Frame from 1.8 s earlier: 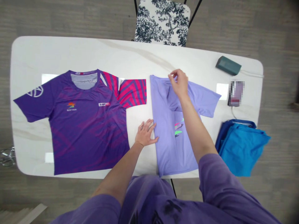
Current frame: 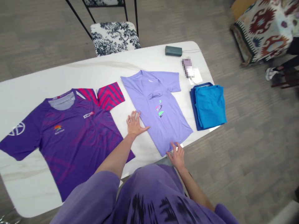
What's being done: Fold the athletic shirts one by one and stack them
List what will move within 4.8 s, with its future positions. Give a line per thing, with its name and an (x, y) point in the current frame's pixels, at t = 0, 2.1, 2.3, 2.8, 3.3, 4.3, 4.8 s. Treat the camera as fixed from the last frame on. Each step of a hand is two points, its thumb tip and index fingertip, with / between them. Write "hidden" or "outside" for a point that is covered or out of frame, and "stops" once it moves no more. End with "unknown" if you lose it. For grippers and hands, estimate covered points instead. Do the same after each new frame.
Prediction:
left hand: (149, 127)/(140, 112) (136, 86)/(133, 87) (140, 86)/(134, 87) (151, 73)/(147, 74) unknown
right hand: (168, 151)/(169, 145) (180, 145)/(178, 141) (178, 143)/(178, 140) (178, 142)/(178, 141) (177, 142)/(178, 141) stops

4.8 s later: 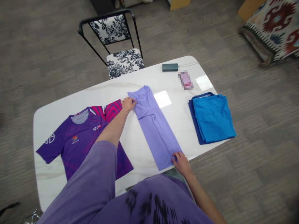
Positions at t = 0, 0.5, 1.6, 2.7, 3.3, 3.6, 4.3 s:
lavender athletic T-shirt: (154, 129) (156, 131) (158, 128) (155, 161) (152, 124) (152, 124) (174, 148)
left hand: (136, 102)/(134, 102) (151, 89)/(150, 89) (158, 127)/(149, 119) (141, 213)/(138, 192) (140, 116)/(134, 116) (144, 116)/(140, 116) (165, 171)/(159, 154)
right hand: (174, 159)/(173, 157) (175, 159)/(174, 157) (182, 157)/(180, 153) (191, 195)/(186, 185) (160, 111)/(163, 109) (157, 112)/(159, 110) (202, 164)/(200, 150)

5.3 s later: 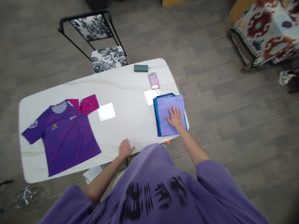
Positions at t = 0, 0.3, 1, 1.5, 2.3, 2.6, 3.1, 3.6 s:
purple jersey with pink striped sleeve: (69, 136) (69, 136) (69, 136) (72, 134) (102, 126) (111, 125) stops
left hand: (133, 146)/(128, 139) (109, 180)/(106, 183) (88, 162)/(91, 156) (90, 165)/(91, 155) (115, 158)/(122, 151) (126, 155)/(133, 151) unknown
right hand: (167, 117)/(170, 108) (166, 117)/(169, 110) (119, 144)/(121, 140) (81, 117)/(83, 109) (118, 111)/(122, 102) (127, 111)/(131, 101) (128, 101)/(133, 94) (128, 117)/(131, 109)

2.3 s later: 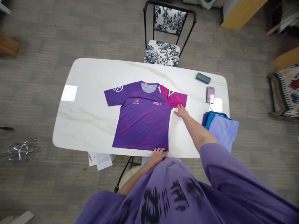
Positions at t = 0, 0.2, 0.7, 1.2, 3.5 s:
purple jersey with pink striped sleeve: (144, 117) (154, 120) stops
left hand: (163, 158)/(168, 153) (176, 160)/(181, 157) unknown
right hand: (174, 111)/(178, 104) (184, 115)/(188, 107) (189, 106)/(193, 101) (187, 123)/(191, 115) unknown

